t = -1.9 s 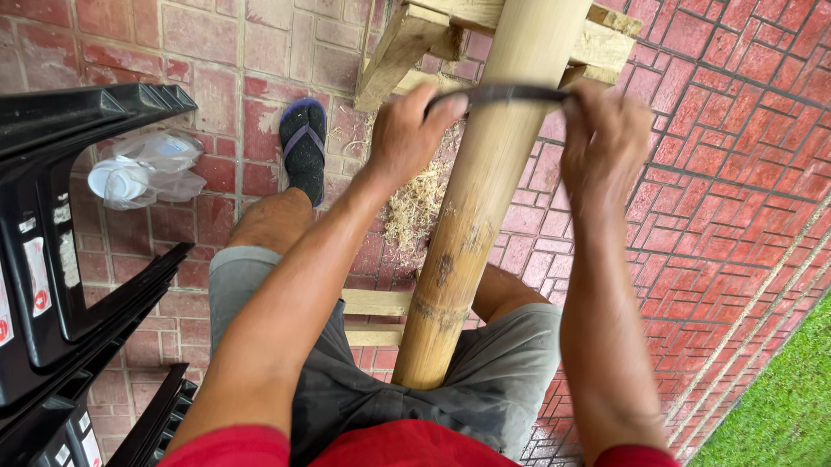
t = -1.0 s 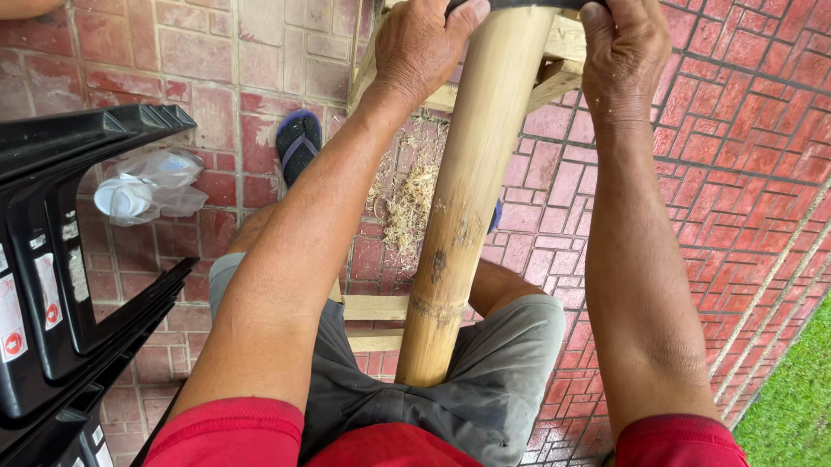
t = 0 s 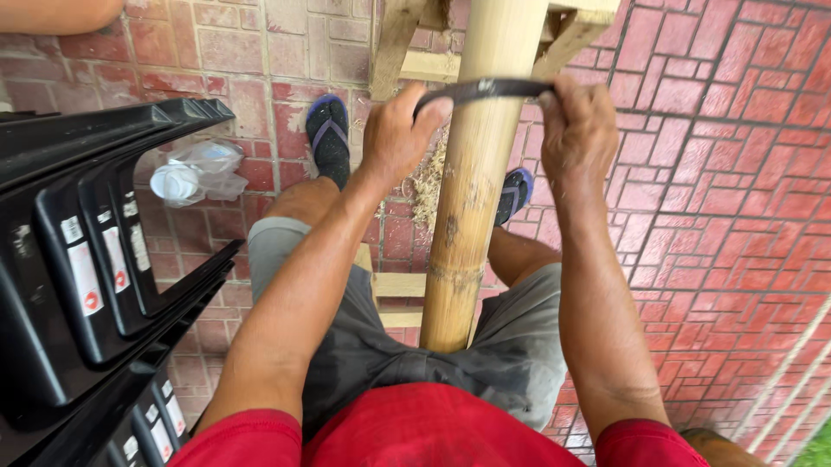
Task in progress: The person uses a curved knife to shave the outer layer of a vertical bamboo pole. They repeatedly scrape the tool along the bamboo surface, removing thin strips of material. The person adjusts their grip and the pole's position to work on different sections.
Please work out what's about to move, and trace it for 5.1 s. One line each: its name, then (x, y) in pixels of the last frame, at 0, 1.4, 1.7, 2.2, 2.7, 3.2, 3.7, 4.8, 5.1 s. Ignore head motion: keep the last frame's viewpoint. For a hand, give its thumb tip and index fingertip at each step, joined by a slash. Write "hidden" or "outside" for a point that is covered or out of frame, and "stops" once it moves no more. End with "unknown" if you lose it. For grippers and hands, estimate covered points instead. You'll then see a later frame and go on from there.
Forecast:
curved dark knife: (488, 88) (367, 189) (368, 176) (356, 203) (461, 177) (470, 150) (466, 176) (469, 170) (461, 211)
left hand: (443, 102)/(428, 109) (356, 217)/(365, 228) (355, 212)/(363, 224) (337, 226)/(338, 226) (431, 183)/(409, 183) (456, 169)/(432, 171) (458, 169)/(441, 165) (454, 181)/(427, 178) (444, 225)/(418, 223)
right hand: (543, 100)/(550, 86) (457, 37)/outside (440, 128)/(533, 80) (417, 232)/(480, 189) (509, 191)/(524, 167) (492, 161)/(503, 149) (494, 161)/(513, 150) (495, 174)/(516, 162) (482, 224)/(501, 213)

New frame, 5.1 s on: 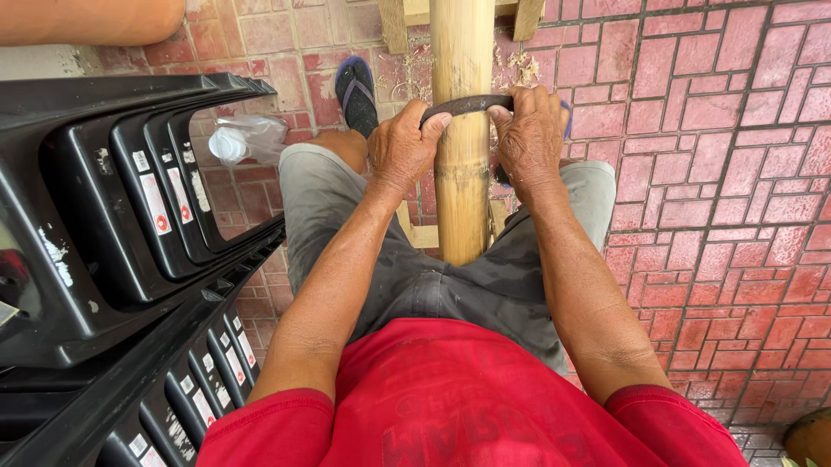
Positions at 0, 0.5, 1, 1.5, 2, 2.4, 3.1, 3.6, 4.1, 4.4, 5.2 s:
curved dark knife: (465, 104) (463, 150) (476, 19) (477, 67) (472, 53) (472, 109) (470, 153) (468, 133) (475, 32) (468, 121) (471, 72)
left hand: (447, 117)/(424, 123) (447, 163)/(429, 162) (454, 38)/(432, 49) (459, 59)/(439, 65) (455, 79)/(436, 92) (459, 103)/(438, 110) (456, 142)/(440, 145) (451, 153)/(435, 155) (451, 42)/(431, 52) (447, 127)/(429, 136) (452, 75)/(430, 86)
right hand: (492, 117)/(509, 101) (490, 157)/(501, 139) (510, 33)/(517, 21) (510, 55)/(518, 50) (508, 69)/(518, 66) (508, 100)/(516, 88) (504, 138)/(513, 125) (502, 151)/(509, 140) (502, 26)/(517, 14) (500, 131)/(513, 116) (506, 72)/(522, 60)

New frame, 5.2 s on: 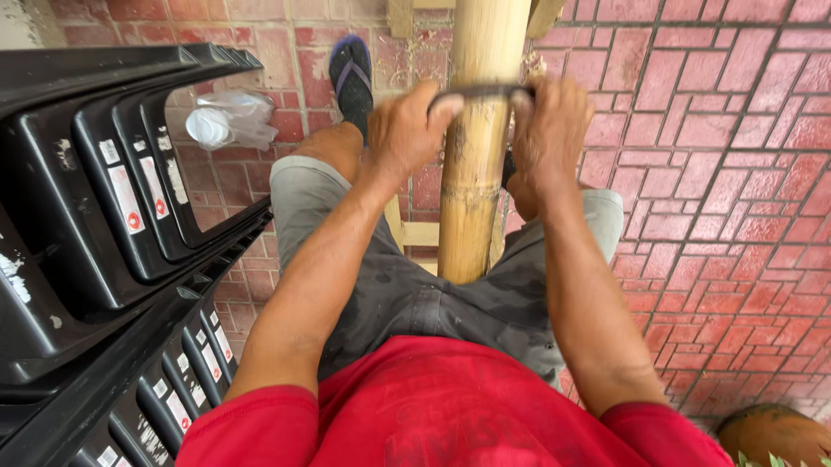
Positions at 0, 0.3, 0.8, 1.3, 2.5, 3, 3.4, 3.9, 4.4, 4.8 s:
curved dark knife: (479, 91) (480, 43) (479, 70) (479, 51) (477, 111) (483, 91) (492, 68) (486, 72) (473, 164) (472, 207)
left hand: (460, 94)/(434, 102) (457, 62)/(433, 68) (458, 83)/(436, 89) (460, 60)/(438, 61) (450, 128)/(431, 128) (461, 95)/(442, 93) (467, 101)/(447, 98) (461, 102)/(443, 101) (445, 186)/(431, 179) (456, 234)/(448, 215)
right hand: (515, 93)/(534, 82) (521, 66)/(533, 52) (518, 87)/(528, 80) (523, 54)/(533, 53) (514, 108)/(524, 99) (518, 70)/(529, 59) (516, 78)/(527, 63) (519, 70)/(528, 56) (500, 163)/(511, 150) (487, 215)/(514, 194)

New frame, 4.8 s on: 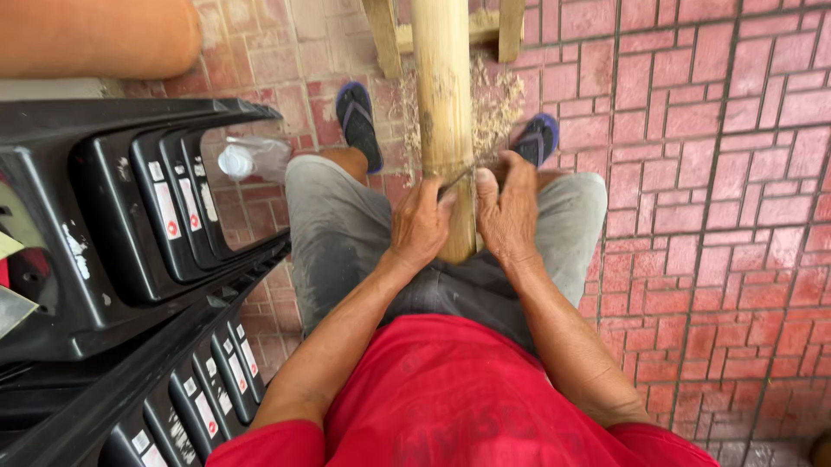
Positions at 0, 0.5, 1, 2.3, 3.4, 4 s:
curved dark knife: (461, 176) (465, 127) (468, 70) (471, 50) (475, 77) (466, 143)
left hand: (450, 204)/(440, 187) (438, 142)/(423, 93) (430, 88)/(419, 94) (440, 72)/(424, 80) (444, 75)/(427, 88) (436, 152)/(424, 157)
right hand: (475, 181)/(498, 161) (490, 158)/(483, 166) (491, 67)/(491, 60) (493, 48)/(503, 37) (492, 55)/(501, 52) (492, 156)/(498, 163)

